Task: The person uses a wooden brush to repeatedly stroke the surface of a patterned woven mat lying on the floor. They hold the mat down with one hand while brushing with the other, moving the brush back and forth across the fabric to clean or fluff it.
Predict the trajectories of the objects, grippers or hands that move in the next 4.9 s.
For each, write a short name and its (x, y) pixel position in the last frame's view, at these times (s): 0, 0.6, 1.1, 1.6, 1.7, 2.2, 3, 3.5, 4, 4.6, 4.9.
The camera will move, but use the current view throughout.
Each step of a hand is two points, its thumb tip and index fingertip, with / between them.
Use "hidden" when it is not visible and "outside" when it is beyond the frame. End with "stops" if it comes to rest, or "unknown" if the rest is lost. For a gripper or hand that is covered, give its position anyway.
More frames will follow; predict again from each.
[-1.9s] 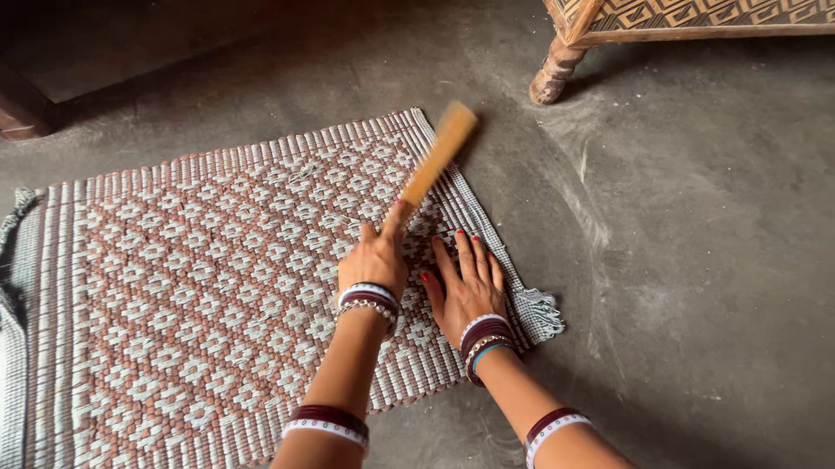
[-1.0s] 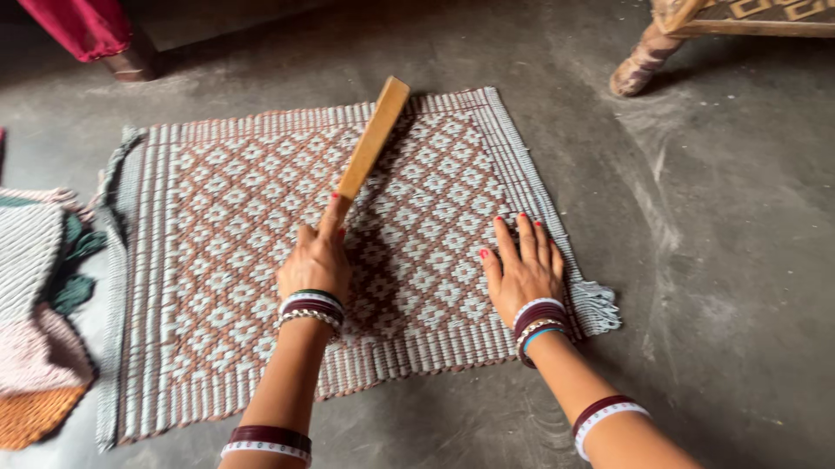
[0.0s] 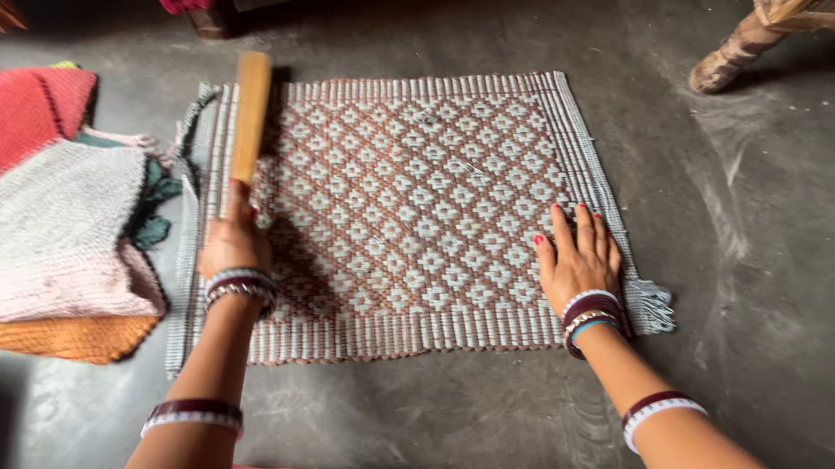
wooden brush: (245, 154) (340, 153) (488, 149) (466, 133) (434, 118) (432, 132) (429, 169) (285, 139) (305, 175) (325, 199) (325, 199)
left hand: (246, 212)/(237, 181) (360, 223)/(337, 177) (440, 209)/(466, 164) (438, 187)/(449, 153) (432, 177)/(425, 172) (410, 183)/(411, 159) (391, 221)/(404, 188) (280, 189)/(278, 205) (282, 236)/(278, 197) (277, 272)/(254, 230) (262, 246)/(231, 210)

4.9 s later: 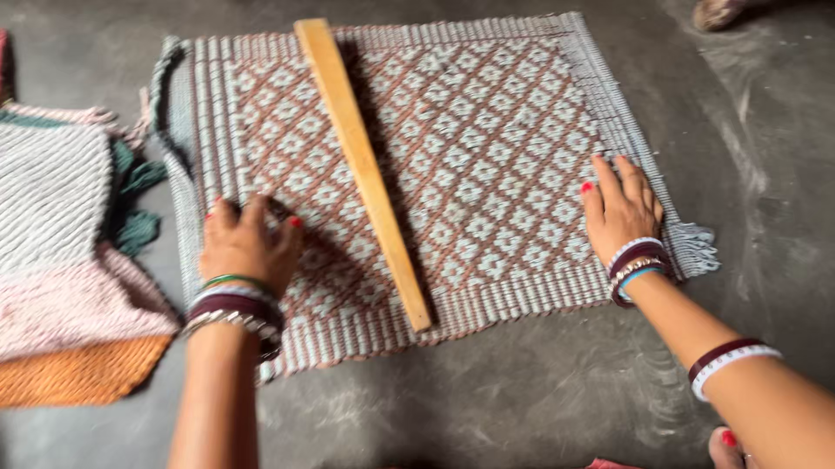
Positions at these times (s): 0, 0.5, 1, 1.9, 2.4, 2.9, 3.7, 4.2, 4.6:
wooden brush: (364, 169) (361, 169) (378, 184) (329, 224) (414, 182) (536, 167) (349, 200) (499, 163) (543, 184)
left hand: (297, 226)/(254, 190) (302, 236)/(263, 192) (303, 238)/(262, 195) (307, 236)/(265, 192) (310, 237)/(270, 191) (318, 237)/(281, 180) (340, 240)/(312, 189) stops
right hand: (587, 191)/(599, 159) (383, 257)/(395, 208) (404, 267)/(408, 240) (415, 285)/(397, 249) (460, 265)/(450, 224) (542, 236)/(550, 200) (434, 262)/(429, 246) (517, 245)/(522, 208) (556, 250)/(561, 212)

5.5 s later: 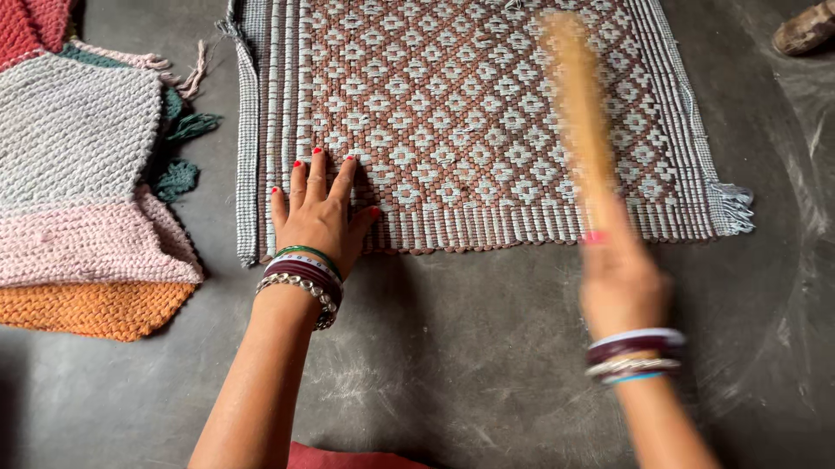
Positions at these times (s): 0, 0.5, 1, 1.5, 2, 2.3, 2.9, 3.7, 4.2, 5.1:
wooden brush: (591, 156) (703, 195) (524, 149) (414, 186) (413, 180) (312, 308) (534, 142) (630, 176) (560, 201) (796, 246)
brown and white patterned woven mat: (478, 89) (478, 89) (478, 89) (478, 89) (478, 89) (478, 89) (469, 147) (452, 185) (457, 203) (457, 203)
left hand: (374, 209)/(346, 156) (375, 210)/(347, 155) (373, 211)/(346, 156) (236, 154)/(204, 120) (194, 149)/(185, 129) (199, 147)/(192, 126) (282, 168)/(271, 144) (367, 232)/(311, 161) (369, 235)/(310, 161) (361, 239)/(304, 170)
right hand: (595, 246)/(613, 205) (683, 249)/(708, 220) (541, 231)/(550, 191) (463, 265)/(471, 213) (458, 262)/(461, 216) (397, 351)/(376, 300) (542, 218)/(563, 174) (625, 230)/(648, 199) (592, 285)/(596, 255) (744, 337)/(758, 320)

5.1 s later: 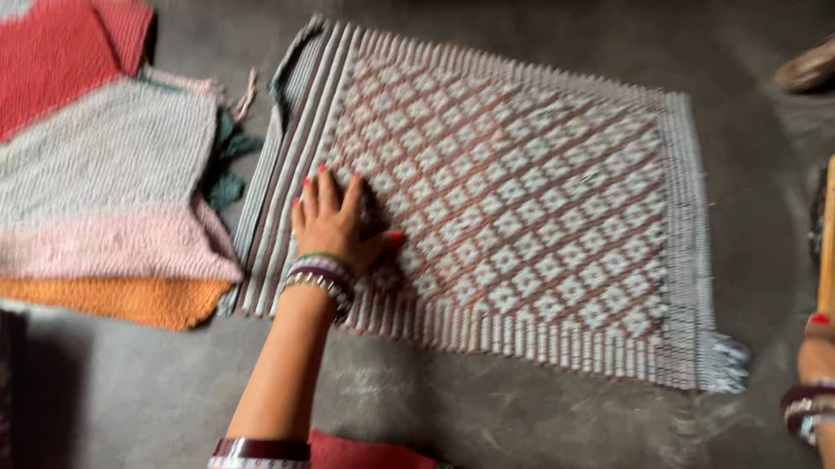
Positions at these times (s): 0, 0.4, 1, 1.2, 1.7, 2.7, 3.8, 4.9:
wooden brush: (828, 274) (765, 323) (765, 323) (765, 323) (765, 323) (765, 323) (427, 202) (491, 172)
brown and white patterned woven mat: (496, 206) (496, 206) (507, 230) (511, 240) (504, 177) (547, 136) stops
left hand: (399, 236)/(354, 171) (355, 263)/(316, 216) (307, 278)/(247, 270) (317, 309)/(260, 287) (307, 322)/(293, 319) (384, 124)/(360, 83) (377, 210)/(350, 162) (390, 219)/(360, 164)
right hand: (770, 361)/(786, 345) (705, 351)/(713, 331) (638, 341)/(677, 325) (625, 346)/(655, 344) outside (805, 207)/(816, 184) (451, 278)/(453, 219) (522, 258)/(519, 207)

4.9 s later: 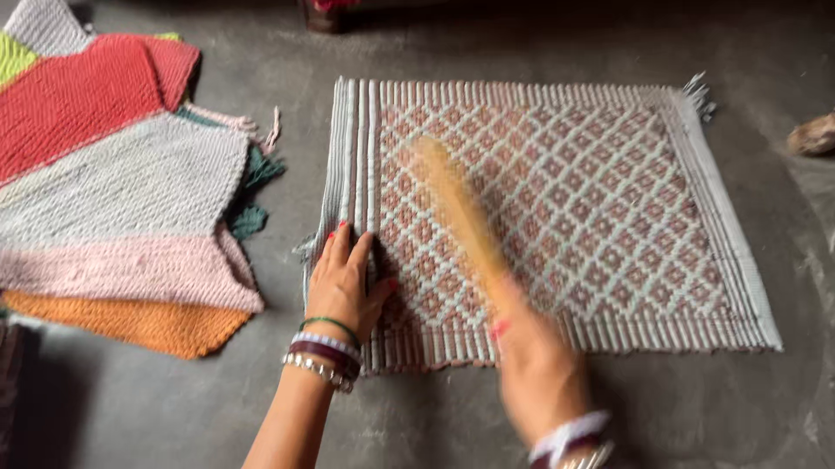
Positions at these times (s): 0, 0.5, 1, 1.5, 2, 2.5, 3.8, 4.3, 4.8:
wooden brush: (483, 250) (503, 320) (534, 333) (411, 406) (569, 194) (578, 232) (506, 262) (425, 271) (435, 257)
brown and white patterned woven mat: (541, 215) (541, 215) (541, 215) (541, 215) (541, 215) (539, 237) (539, 271) stops
left hand: (390, 283)/(365, 232) (387, 286)/(360, 231) (366, 259)/(351, 229) (301, 218)/(300, 202) (290, 210)/(292, 195) (340, 241)/(331, 223) (384, 287)/(331, 227) (385, 287)/(332, 224) (378, 287)/(337, 224)
right hand: (509, 331)/(507, 284) (529, 407)/(528, 354) (558, 418)/(566, 380) (487, 361)/(487, 317) (585, 248)/(600, 213) (586, 292)/(602, 251) (553, 329)/(546, 291) (506, 321)/(505, 310) (498, 319)/(504, 309)

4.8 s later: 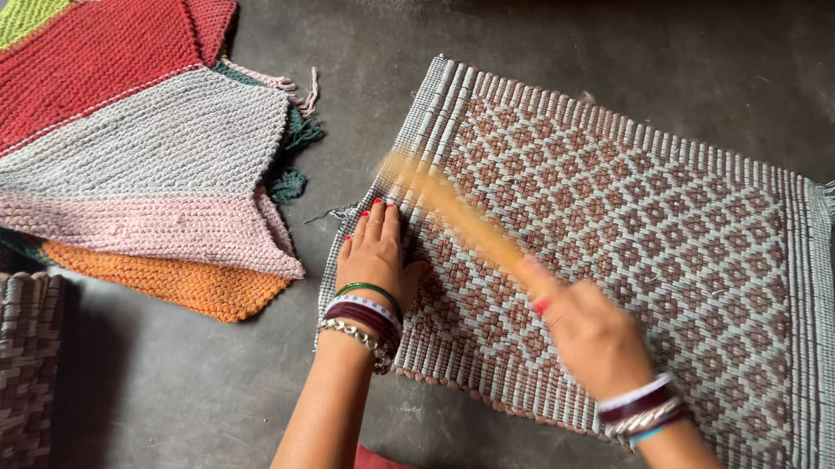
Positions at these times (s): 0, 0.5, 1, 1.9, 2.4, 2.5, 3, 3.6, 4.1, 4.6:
wooden brush: (493, 245) (589, 204) (588, 182) (642, 196) (688, 237) (757, 263) (698, 213) (506, 261) (492, 269) (654, 249)
brown and white patterned woven mat: (600, 263) (600, 263) (600, 263) (600, 263) (600, 263) (592, 260) (614, 215) (590, 233) (590, 233) (572, 199)
left hand: (424, 269)/(387, 203) (421, 268)/(387, 203) (418, 269)/(391, 206) (419, 276)/(386, 203) (420, 276)/(384, 202) (420, 276)/(386, 204) (410, 227)/(391, 206) (340, 178)/(338, 163) (398, 205)/(383, 184) (435, 253)/(406, 197)
right hand: (544, 309)/(550, 299) (598, 263)/(606, 232) (602, 235)/(609, 208) (652, 250)/(661, 217) (707, 302)/(712, 274) (740, 306)/(780, 279) (694, 257)/(710, 229) (527, 335)/(538, 286) (511, 350)/(520, 299) (652, 310)/(676, 274)

